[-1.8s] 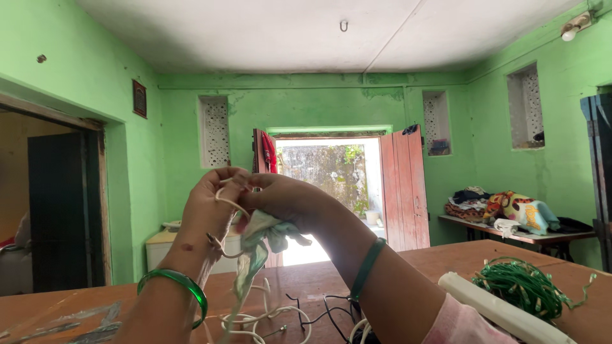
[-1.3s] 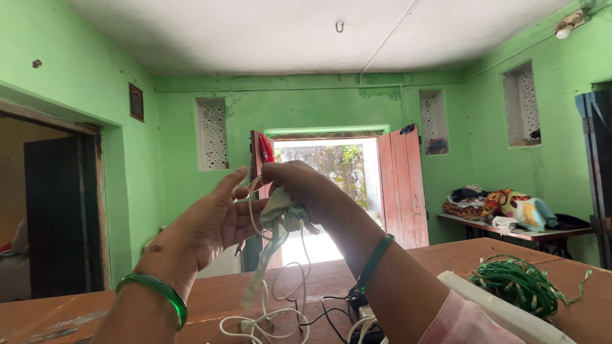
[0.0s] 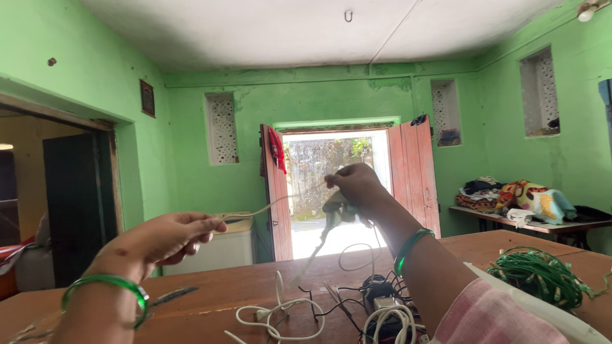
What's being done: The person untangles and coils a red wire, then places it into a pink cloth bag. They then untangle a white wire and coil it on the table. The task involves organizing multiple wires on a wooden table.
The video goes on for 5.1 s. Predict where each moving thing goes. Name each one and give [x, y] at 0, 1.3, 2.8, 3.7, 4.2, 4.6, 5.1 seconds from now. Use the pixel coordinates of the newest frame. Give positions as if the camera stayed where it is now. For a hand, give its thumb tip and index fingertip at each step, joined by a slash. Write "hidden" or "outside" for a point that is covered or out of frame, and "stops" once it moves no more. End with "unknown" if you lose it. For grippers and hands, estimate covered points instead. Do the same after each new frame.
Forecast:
pale green cloth rag: [337, 210] [257, 203] [278, 194] [298, 199] [277, 208] [281, 211] [296, 210]
thin white cable with gold plugs: [287, 198] [281, 249] [325, 239] [339, 245] [318, 249] [319, 250] [312, 251]
left hand: [218, 221]/[219, 236] [232, 182]/[227, 177] [251, 184]/[248, 184] [240, 198]/[248, 204] [249, 194]/[247, 199] [254, 201]/[248, 207] [237, 199]/[234, 200]
right hand: [328, 177]/[331, 187] [248, 179]/[242, 191] [263, 175]/[258, 180] [279, 185]/[279, 190] [253, 196]/[255, 194] [254, 196]/[253, 192] [273, 191]/[275, 197]

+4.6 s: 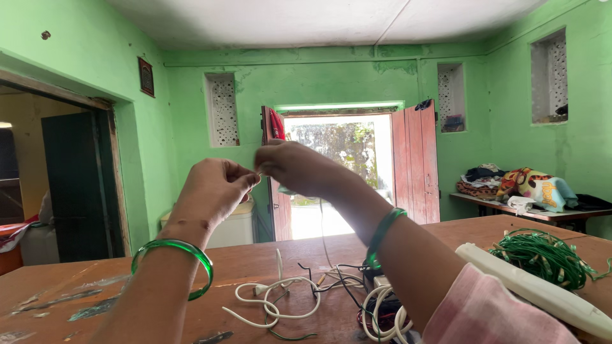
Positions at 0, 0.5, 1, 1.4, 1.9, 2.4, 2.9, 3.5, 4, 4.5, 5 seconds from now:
pale green cloth rag: [285, 187] [300, 187] [291, 189] [289, 192] [291, 195] [292, 193] [293, 191] [289, 193] stops
thin white cable with gold plugs: [322, 227] [316, 229] [313, 221] [319, 229] [327, 233] [332, 233] [326, 227] [311, 227] [277, 223] [264, 217] [247, 177]
left hand: [257, 177]/[251, 183] [240, 174]/[237, 176] [226, 183]/[227, 183] [250, 180]/[247, 185] [247, 174]/[247, 178] [230, 174]/[231, 178] [226, 172]/[232, 176] [232, 172]/[241, 172] [237, 178]/[247, 179] [242, 176]/[251, 175] [225, 178]/[233, 178]
right hand: [257, 172]/[256, 168] [277, 167]/[278, 174] [267, 165]/[265, 171] [263, 166]/[264, 172] [263, 171]/[264, 176] [264, 166]/[262, 168] [264, 162]/[261, 169] [260, 164]/[256, 170] [261, 166]/[259, 172] [257, 174]/[255, 179] [264, 174]/[260, 182]

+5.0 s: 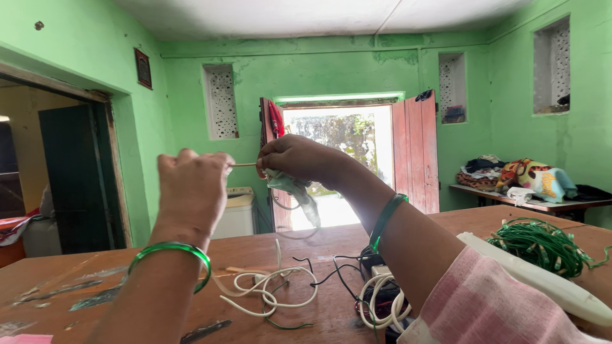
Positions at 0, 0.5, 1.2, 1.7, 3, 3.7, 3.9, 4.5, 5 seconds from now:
pale green cloth rag: [290, 185] [298, 189] [291, 188] [292, 184] [296, 187] [303, 187] [301, 188] [295, 189] [295, 186]
thin white cable with gold plugs: [245, 165] [242, 165] [242, 167] [244, 163] [248, 181] [260, 178] [253, 172] [256, 175] [259, 167]
left hand: [223, 166]/[231, 166] [216, 173]/[222, 175] [221, 173]/[226, 176] [225, 171]/[231, 170] [246, 175]/[251, 175] [249, 177]/[255, 179] [237, 176]/[242, 178] [243, 177]/[248, 179] [260, 164]/[254, 171]
right hand: [263, 162]/[258, 171] [263, 169]/[260, 178] [259, 169]/[258, 182] [260, 165]/[259, 177] [261, 170]/[259, 177] [271, 173]/[272, 185] [265, 175]/[266, 185] [264, 175]/[261, 184] [269, 167]/[263, 174]

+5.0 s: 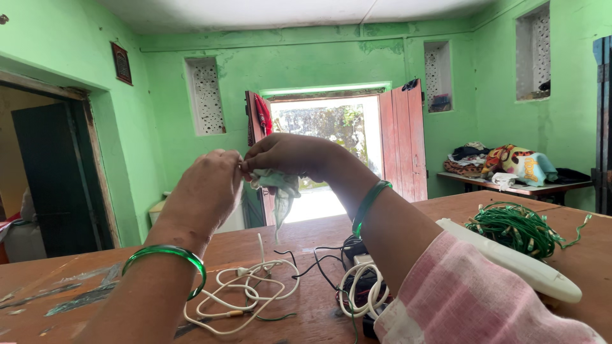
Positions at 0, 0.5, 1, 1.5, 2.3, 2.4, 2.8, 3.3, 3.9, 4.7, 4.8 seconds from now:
pale green cloth rag: [278, 183] [282, 185] [276, 144] [253, 174] [257, 155] [258, 153] [258, 158] [255, 158] [262, 147] [222, 162] [227, 158]
thin white cable with gold plugs: [240, 165] [242, 160] [236, 164] [224, 159] [182, 261] [177, 267] [167, 273] [177, 286] [175, 299] [188, 303] [189, 310]
left hand: [241, 163]/[235, 170] [235, 142]/[225, 159] [225, 148]/[218, 163] [217, 152]/[223, 161] [238, 150]/[236, 164] [230, 144]/[228, 161] [207, 148]/[205, 166] [209, 150]/[215, 164] [242, 159]/[248, 164] [234, 154]/[229, 154] [225, 149]/[226, 155]
right hand: [251, 165]/[246, 172] [254, 169]/[250, 179] [264, 118]/[265, 123] [239, 150]/[233, 163] [240, 132]/[241, 148] [234, 128]/[237, 144] [237, 145]/[231, 136] [241, 151]/[231, 138] [254, 123]/[247, 124] [237, 136]/[223, 137] [240, 128]/[226, 131]

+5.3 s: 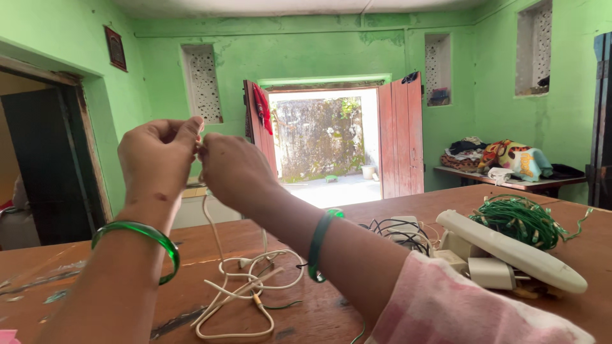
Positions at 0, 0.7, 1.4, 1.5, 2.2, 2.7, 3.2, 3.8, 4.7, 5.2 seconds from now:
pale green cloth rag: [224, 156] [229, 170] [241, 169] [237, 169] [242, 174] [246, 180] [253, 187] [264, 178] [276, 168] [276, 171]
thin white cable with gold plugs: [218, 244] [223, 243] [277, 232] [274, 228] [276, 233] [282, 231] [279, 232] [278, 226] [281, 212] [285, 212]
left hand: [199, 122]/[195, 134] [210, 123]/[215, 142] [207, 155]/[200, 131] [206, 141]/[211, 127] [204, 155]/[209, 164] [209, 151]/[214, 146] [211, 167]/[219, 159] [200, 162]/[205, 161] [216, 155]/[234, 151] [213, 159]/[229, 154]
right hand: [203, 156]/[209, 159] [222, 129]/[211, 145] [224, 129]/[213, 137] [221, 131]/[213, 141] [221, 144]/[215, 154] [224, 151]/[219, 163] [225, 165]/[228, 178] [234, 158]/[225, 170] [245, 150]/[242, 162] [246, 153]/[243, 164]

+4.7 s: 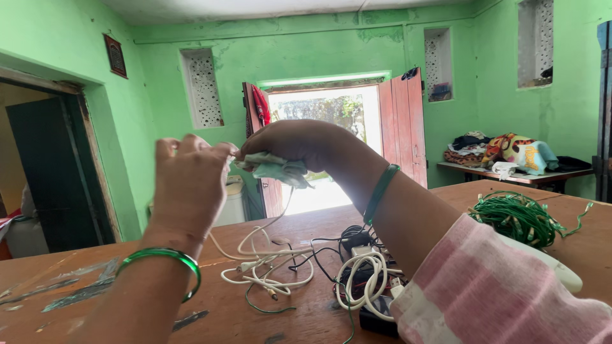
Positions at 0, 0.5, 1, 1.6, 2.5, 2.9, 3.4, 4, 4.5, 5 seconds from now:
pale green cloth rag: [276, 169] [276, 172] [284, 172] [279, 181] [283, 182] [286, 185] [283, 188] [290, 182] [287, 184] [281, 176]
thin white cable with gold plugs: [282, 213] [286, 213] [224, 165] [227, 168] [237, 173] [246, 181] [241, 176] [239, 170] [249, 169] [248, 168]
left hand: [216, 158]/[233, 154] [213, 162]/[228, 157] [199, 168]/[202, 165] [213, 171]/[216, 155] [218, 178]/[225, 171] [233, 188]/[236, 182] [233, 183]/[225, 189] [208, 172]/[212, 178] [234, 178]/[238, 177] [245, 173]/[239, 179]
right hand: [244, 152]/[241, 164] [246, 155]/[243, 166] [251, 156]/[252, 169] [244, 167]/[239, 176] [254, 169]/[247, 181] [259, 173]/[253, 186] [261, 175]/[254, 184] [268, 167]/[263, 181] [263, 167]/[258, 178] [259, 159]/[255, 168]

